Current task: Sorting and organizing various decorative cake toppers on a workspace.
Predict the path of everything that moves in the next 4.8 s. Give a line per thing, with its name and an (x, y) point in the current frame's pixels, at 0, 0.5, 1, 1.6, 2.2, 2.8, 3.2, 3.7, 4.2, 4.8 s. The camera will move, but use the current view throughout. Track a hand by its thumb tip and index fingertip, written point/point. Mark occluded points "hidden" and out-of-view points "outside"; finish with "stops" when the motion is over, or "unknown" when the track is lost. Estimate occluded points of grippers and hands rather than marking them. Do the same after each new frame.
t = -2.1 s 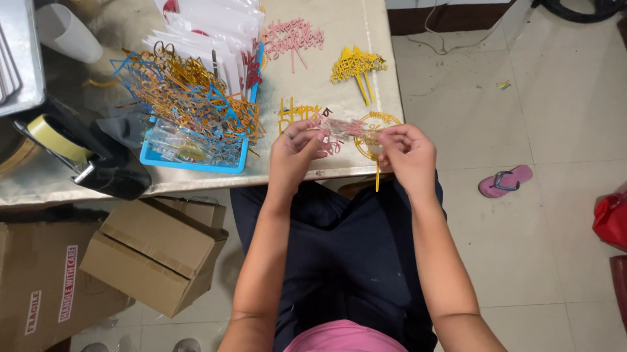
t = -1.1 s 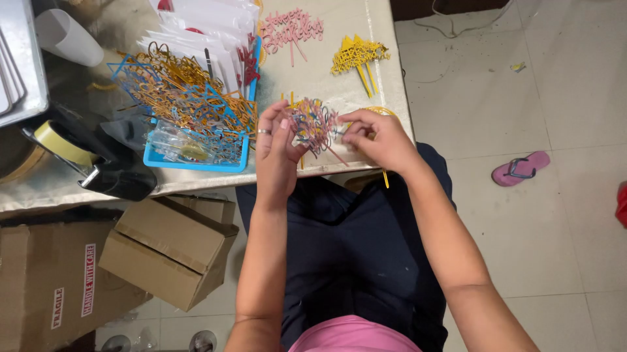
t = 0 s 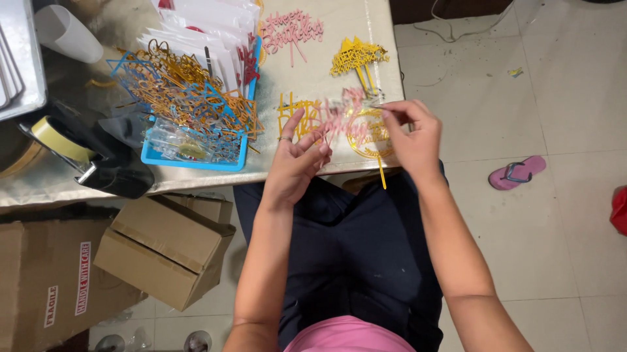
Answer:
pink and blue birthday topper, large piece: (341, 119) (338, 106) (307, 107) (303, 186) (285, 193) (276, 177) (280, 135) (292, 118) (281, 106) (271, 123)
small blue topper fragment: hidden hidden hidden (321, 165) (303, 169) (293, 168) hidden hidden hidden hidden
gold Merry Christmas topper: (351, 110) (350, 106) (406, 90) (341, 110) (344, 111) (361, 100) (375, 106) (353, 127) (350, 129) (356, 43)
left hand: (324, 151)/(302, 111) (319, 145)/(297, 115) (306, 152)/(299, 115) (315, 171)/(353, 168) (274, 176)/(304, 170) (300, 204)/(298, 159) (291, 154)/(297, 136) (337, 140)/(320, 120) (317, 122)/(308, 111) (283, 135)/(289, 130)
right hand: (385, 113)/(385, 109) (372, 135)/(373, 130) (431, 114)/(431, 111) (354, 149)/(338, 129) (361, 133)/(368, 122) (380, 117)/(385, 117) (377, 140)/(373, 142) (362, 162)/(361, 159) (365, 157)/(364, 156) (370, 64)/(372, 67)

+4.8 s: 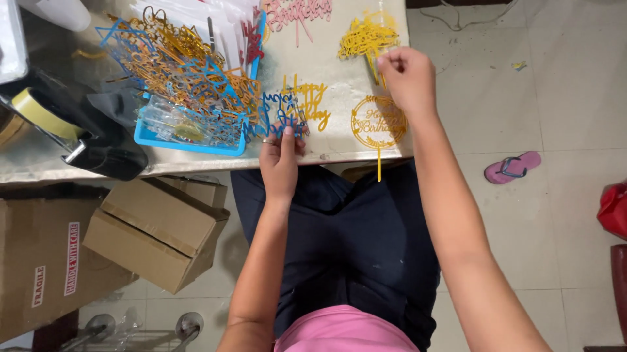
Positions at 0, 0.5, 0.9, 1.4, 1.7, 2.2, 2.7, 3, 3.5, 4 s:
pink and blue birthday topper, large piece: (274, 117) (288, 112) (288, 111) (293, 107) (295, 107) (304, 109) (357, 126) (376, 138) (364, 136) (307, 175)
small blue topper fragment: hidden hidden (326, 106) (344, 100) (342, 103) (340, 105) (343, 116) (345, 124) (348, 135) (298, 168)
left hand: (287, 131)/(293, 126) (305, 133)/(313, 129) (306, 133)/(305, 127) (298, 126)/(306, 113) (299, 128)/(306, 111) (305, 130)/(312, 114) (348, 153)/(359, 134) (348, 147)/(342, 132) (338, 150)/(330, 138) (284, 185)/(283, 179)
right hand: (381, 60)/(384, 64) (350, 91)/(342, 88) (336, 124)/(326, 116) (350, 113)/(348, 101) (346, 117)/(347, 105) (345, 119)/(348, 106) (364, 123)/(366, 118) (363, 129)/(355, 125) (394, 125)/(348, 136) (398, 188)/(381, 177)

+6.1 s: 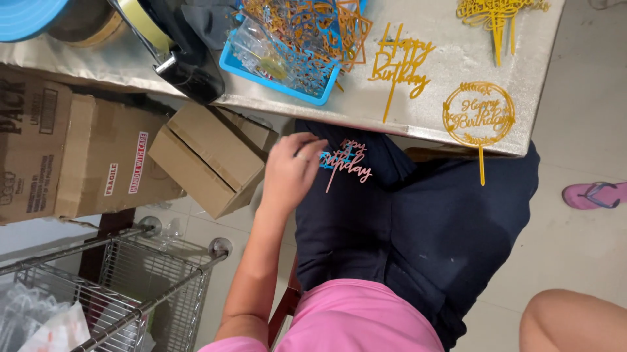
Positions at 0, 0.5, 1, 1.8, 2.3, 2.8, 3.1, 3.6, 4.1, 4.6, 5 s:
gold Happy Christening topper: hidden hidden hidden (363, 226) (353, 156) (385, 144) (416, 105) (405, 74) (426, 64) (449, 72) (456, 63)
left hand: (317, 154)/(323, 142) (318, 64)/(299, 8) (289, 37)/(272, 16) (374, 169)/(408, 148) (393, 142)/(404, 175) (405, 141)/(415, 172) (367, 149)/(385, 154) (359, 145)/(371, 145) (379, 137)/(389, 111) (384, 150)/(384, 110) (382, 155)/(381, 115)

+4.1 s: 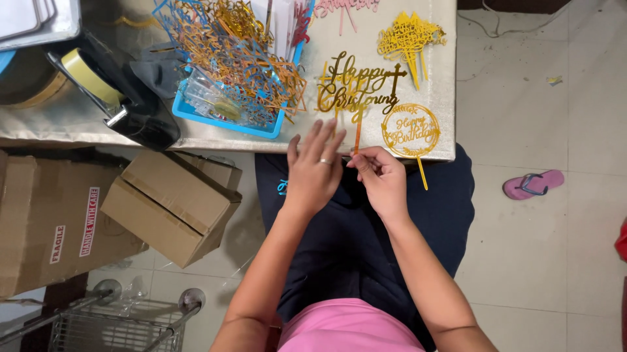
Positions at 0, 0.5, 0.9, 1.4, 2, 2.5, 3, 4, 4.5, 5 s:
gold Happy Christening topper: (360, 88) (379, 92) (383, 84) (387, 78) outside (351, 93) (282, 147) (286, 129) stops
blue basket of cake toppers: (240, 68) (240, 68) (240, 68) (240, 68) (240, 68) (240, 68) (222, 61) (216, 61) (211, 76) (211, 76)
left hand: (334, 156)/(338, 131) (341, 166)/(334, 130) (340, 171)/(332, 135) (338, 171)/(338, 138) (343, 173)/(352, 146) (292, 147)/(290, 129) (255, 119)/(248, 109) (264, 122)/(237, 90) (217, 43)/(195, 13) outside/(88, 5)
right hand: (356, 156)/(354, 155) (366, 155)/(365, 153) (367, 154)/(365, 152) (370, 151)/(368, 150) (428, 59)/(424, 61) (364, 160)/(360, 162) (310, 198)/(307, 202) (308, 188)/(304, 180) (337, 208)/(330, 201) (336, 205)/(329, 202)

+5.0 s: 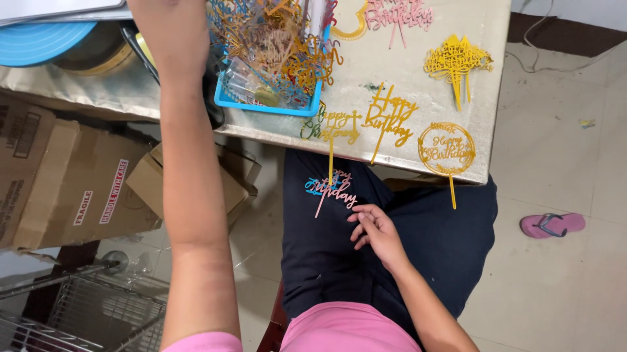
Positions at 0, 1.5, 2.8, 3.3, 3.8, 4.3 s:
gold geometric-frame birthday topper: hidden (338, 207) (386, 181) (445, 187) (494, 168) (466, 179)
gold Hello 20 topper: hidden (325, 202) (375, 168) (351, 146) (351, 178) (360, 216)
left hand: outside (297, 213)/(293, 209) (357, 174)/(359, 167) (337, 145)/(339, 142) (330, 170)/(334, 167) (362, 189)/(375, 194)
right hand: (361, 215)/(354, 210) (369, 208)/(357, 202) (405, 187)/(404, 184) (466, 192)/(468, 185) (490, 186)/(498, 190) (485, 199)/(491, 208)

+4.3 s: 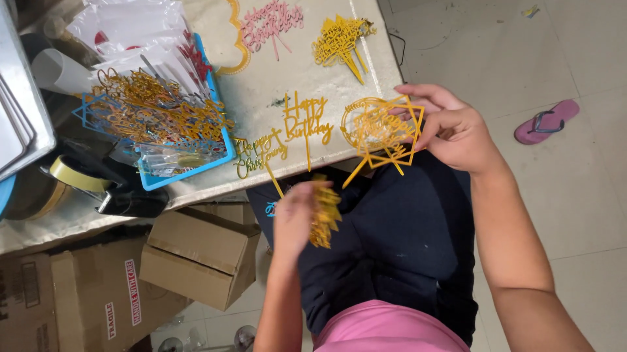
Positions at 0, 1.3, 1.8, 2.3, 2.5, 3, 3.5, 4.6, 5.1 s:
gold geometric-frame birthday topper: (389, 132) (355, 156) (427, 126) (391, 73) (380, 73) (416, 103) (403, 116) (395, 116) (401, 116)
gold Hello 20 topper: (321, 213) (368, 240) (364, 219) (338, 160) (331, 152) (348, 188) (371, 206) (233, 196) (221, 190)
round gold Happy Birthday topper: (368, 124) (368, 124) (368, 124) (368, 124) (344, 123) (343, 119) (347, 119) (339, 120) (339, 120)
gold script Happy Birthday topper: (308, 119) (308, 119) (308, 119) (308, 119) (288, 116) stops
left hand: (310, 188)/(326, 185) (370, 211)/(373, 218) (364, 199)/(355, 176) (329, 137)/(318, 114) (320, 134)/(308, 112) (336, 169)/(334, 147) (367, 188)/(348, 147) (223, 166)/(188, 153) (214, 167)/(188, 169)
right hand: (419, 141)/(424, 149) (388, 182)/(384, 167) (414, 173)/(415, 168) (397, 112)/(396, 108) (381, 114)/(380, 109) (412, 140)/(423, 133) (409, 149)/(429, 133) (409, 146)/(429, 120) (409, 146)/(422, 122)

